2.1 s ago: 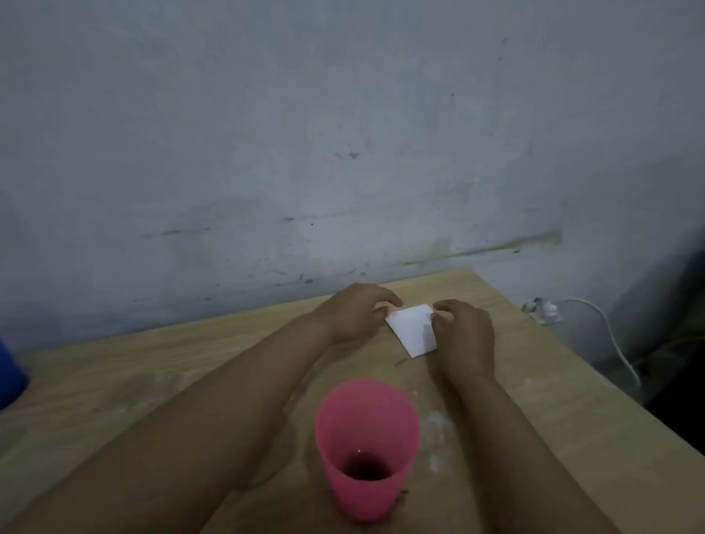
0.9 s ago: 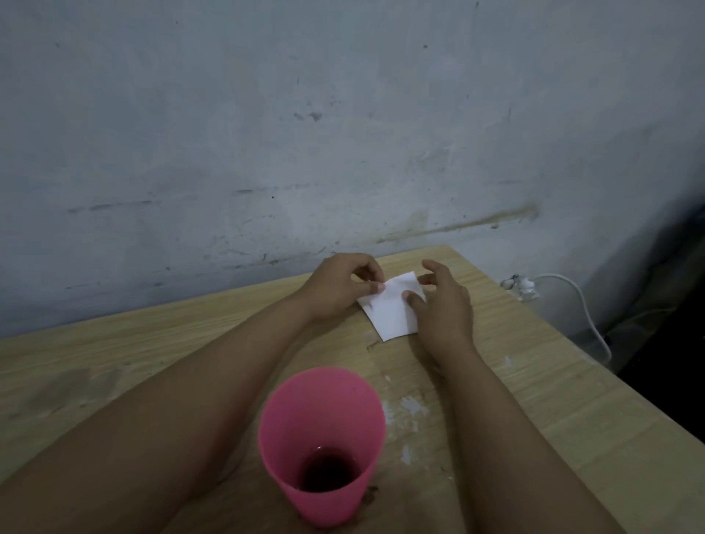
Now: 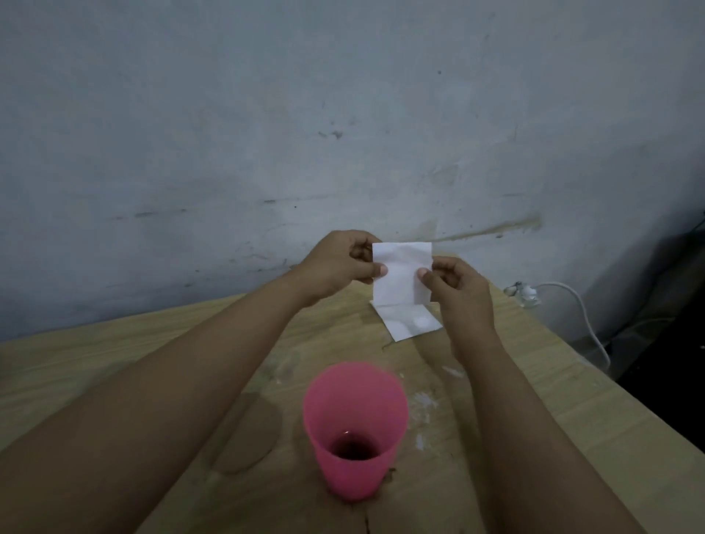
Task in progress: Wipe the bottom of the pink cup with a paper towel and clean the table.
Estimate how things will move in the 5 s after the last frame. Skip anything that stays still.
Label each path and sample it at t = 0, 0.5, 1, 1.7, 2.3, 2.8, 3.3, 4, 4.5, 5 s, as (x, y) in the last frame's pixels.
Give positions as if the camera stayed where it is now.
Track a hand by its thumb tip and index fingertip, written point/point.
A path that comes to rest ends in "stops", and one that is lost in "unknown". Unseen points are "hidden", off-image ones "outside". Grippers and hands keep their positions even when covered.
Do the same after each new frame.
pink plastic cup: (355, 429) (355, 429) (355, 429) (356, 431) (344, 421) (354, 386) (316, 377) (329, 380) (302, 374) (305, 379)
white paper towel: (402, 273) (399, 228) (469, 384) (450, 421) (424, 416) (373, 469) (386, 450) (381, 453) (353, 467) (401, 441)
left hand: (382, 273)/(386, 259) (370, 242)/(373, 206) (319, 399)/(329, 325) (375, 519)/(315, 399) (364, 480)/(309, 390) (372, 466)/(311, 360) (330, 446)/(272, 353) (343, 445)/(286, 359) (324, 442)/(259, 360) (327, 444)/(263, 358)
right hand: (420, 270)/(421, 265) (408, 223)/(401, 216) (494, 370)/(482, 381) (471, 441)/(466, 403) (443, 422)/(422, 405) (394, 444)/(360, 431) (410, 448)/(381, 426) (398, 442)/(365, 421) (381, 458)/(352, 434) (423, 449)/(389, 419)

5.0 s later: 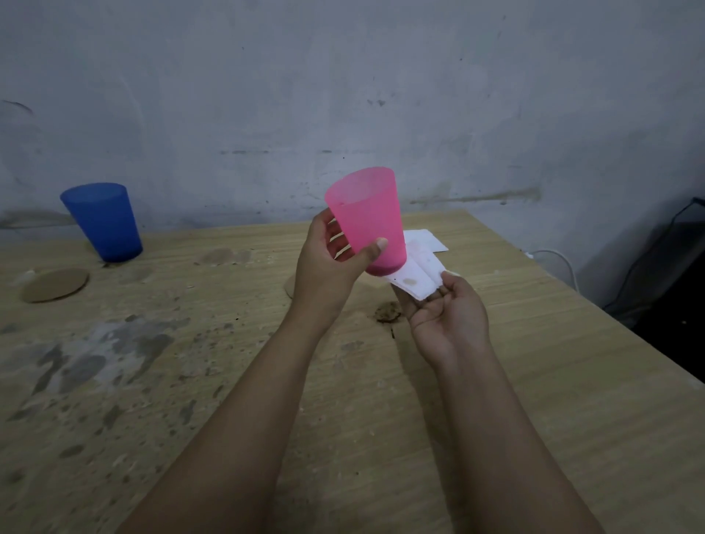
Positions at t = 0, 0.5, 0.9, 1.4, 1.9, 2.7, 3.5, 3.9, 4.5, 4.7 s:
pink plastic cup: (369, 219) (390, 230) (378, 220) (391, 227) (381, 222) (382, 245) (372, 247) stops
white paper towel: (419, 274) (414, 285) (398, 288) (420, 283) (408, 290) (430, 282) (394, 286) (378, 297) (383, 310) (386, 309)
left hand: (383, 242)/(346, 207) (400, 252)/(364, 214) (390, 246)/(352, 207) (402, 249)/(365, 211) (391, 249)/(352, 209) (388, 267)/(359, 229) (343, 277)/(362, 272) (355, 292)/(359, 286) (352, 301)/(365, 296) (353, 304)/(372, 297)
right hand: (432, 273)/(412, 259) (423, 272)/(404, 263) (417, 280)/(399, 274) (427, 273)/(410, 263) (425, 281)/(418, 275) (445, 275)/(438, 275) (411, 294)/(389, 272) (391, 296)/(376, 278) (415, 298)/(392, 295) (392, 304)/(391, 286)

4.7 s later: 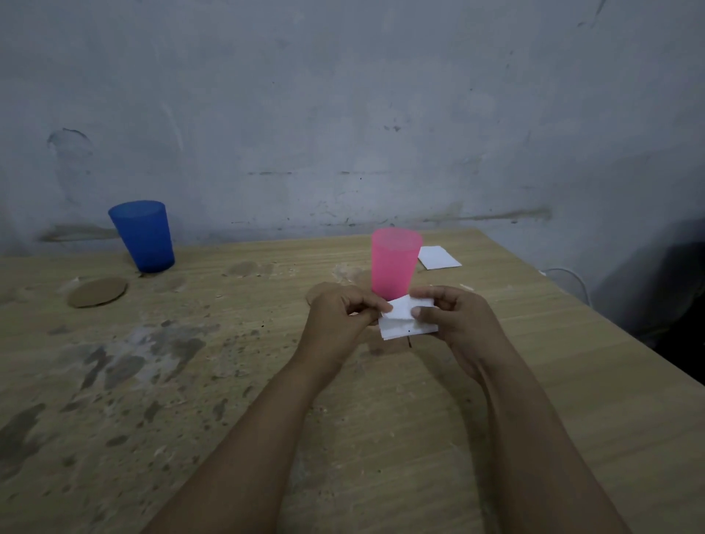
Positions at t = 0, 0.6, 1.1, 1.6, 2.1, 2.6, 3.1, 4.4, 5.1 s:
white paper towel: (404, 317) (396, 311) (399, 306) (393, 297) (396, 301) (397, 305) (394, 302) (439, 289) (395, 324)
left hand: (372, 312)/(391, 306) (384, 304)/(385, 294) (393, 300)/(383, 288) (389, 295)/(384, 282) (385, 290)/(394, 292) (383, 293)/(384, 295) (382, 292)/(382, 279) (388, 323)/(393, 299) (377, 343)/(376, 319)
right hand: (410, 313)/(409, 296) (407, 306)/(407, 277) (398, 297)/(391, 292) (397, 293)/(393, 300) (404, 292)/(408, 303) (408, 292)/(415, 301) (406, 295)/(408, 303) (454, 292)/(450, 294) (400, 338)/(387, 337)

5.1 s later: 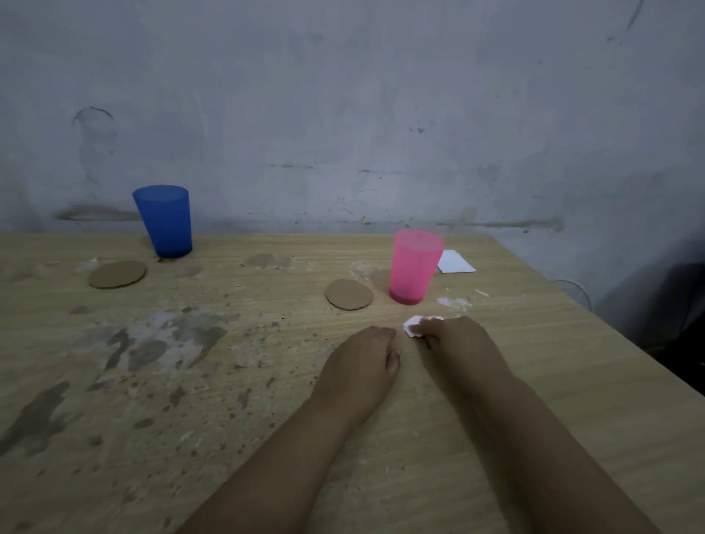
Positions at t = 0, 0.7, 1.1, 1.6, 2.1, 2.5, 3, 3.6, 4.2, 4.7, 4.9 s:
white paper towel: (416, 325) (421, 313) (422, 315) (408, 329) (417, 341) (413, 335) (429, 337) (429, 313) (407, 320) (407, 334) (443, 330)
left hand: (399, 343)/(397, 319) (427, 355)/(397, 309) (428, 359)/(393, 305) (428, 360)/(395, 305) (429, 360)/(394, 305) (428, 361)/(395, 305) (428, 363)/(394, 307) (429, 363)/(392, 307) (429, 365)/(388, 306) (424, 362)/(391, 305) (430, 364)/(388, 305)
right hand: (421, 339)/(406, 338) (432, 325)/(410, 309) (427, 323)/(407, 310) (421, 336)/(397, 327) (432, 357)/(407, 338) (429, 356)/(403, 331) (440, 344)/(418, 329) (432, 325)/(417, 308) (414, 332)/(395, 316) (415, 353)/(393, 332) (451, 340)/(434, 323)

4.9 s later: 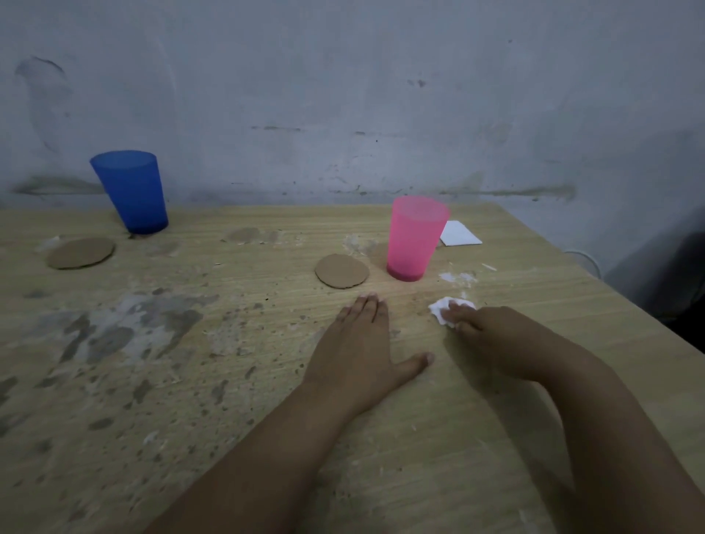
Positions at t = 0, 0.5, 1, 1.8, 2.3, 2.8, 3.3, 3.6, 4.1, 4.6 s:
white paper towel: (446, 309) (411, 294) (478, 305) (407, 292) (431, 308) (418, 321) (416, 326) (419, 331) (419, 323) (415, 319)
left hand: (432, 348)/(385, 283) (431, 349)/(385, 286) (430, 348)/(385, 285) (431, 351)/(386, 287) (377, 309)/(402, 269) (401, 319)/(413, 302) (406, 315)/(409, 303) (399, 317)/(402, 312) (398, 308)/(405, 297) (405, 316)/(410, 305)
right hand: (455, 320)/(435, 301) (418, 307)/(401, 290) (475, 318)/(465, 301) (412, 303)/(401, 295) (445, 285)/(430, 302) (429, 305)/(409, 307) (419, 319)/(422, 313) (416, 315)/(425, 323) (415, 323)/(419, 309) (408, 318)/(400, 304)

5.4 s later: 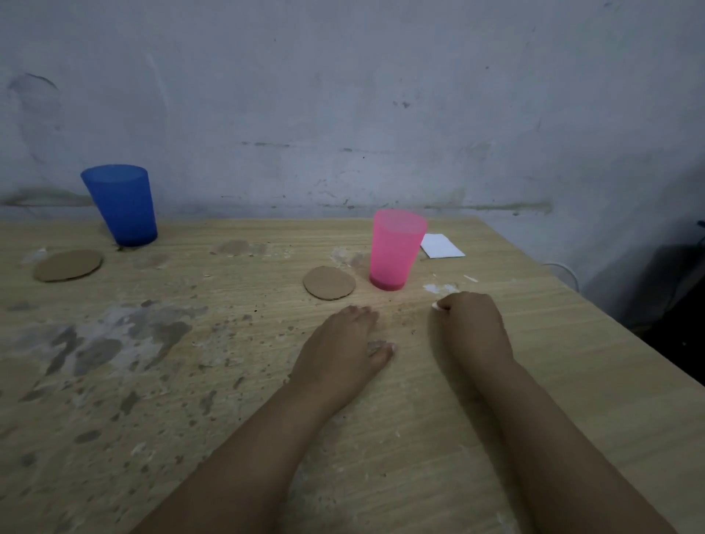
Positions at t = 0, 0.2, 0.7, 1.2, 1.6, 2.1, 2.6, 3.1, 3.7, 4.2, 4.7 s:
white paper towel: (437, 306) (402, 325) (408, 327) (387, 304) (410, 312) (410, 322) (399, 328) (437, 297) (417, 343) (408, 342) (395, 327)
left hand: (397, 337)/(380, 298) (403, 342)/(378, 294) (408, 345)/(376, 291) (407, 345)/(375, 292) (407, 344)/(374, 290) (405, 345)/(371, 292) (405, 347)/(372, 293) (406, 346)/(372, 294) (410, 353)/(372, 296) stops
right hand: (445, 306)/(440, 311) (411, 325)/(397, 320) (424, 327)/(408, 327) (398, 306)/(386, 302) (416, 309)/(412, 308) (416, 322)/(408, 322) (413, 330)/(398, 329) (445, 298)/(438, 295) (425, 331)/(403, 331) (412, 335)/(402, 334) (397, 322)/(408, 329)

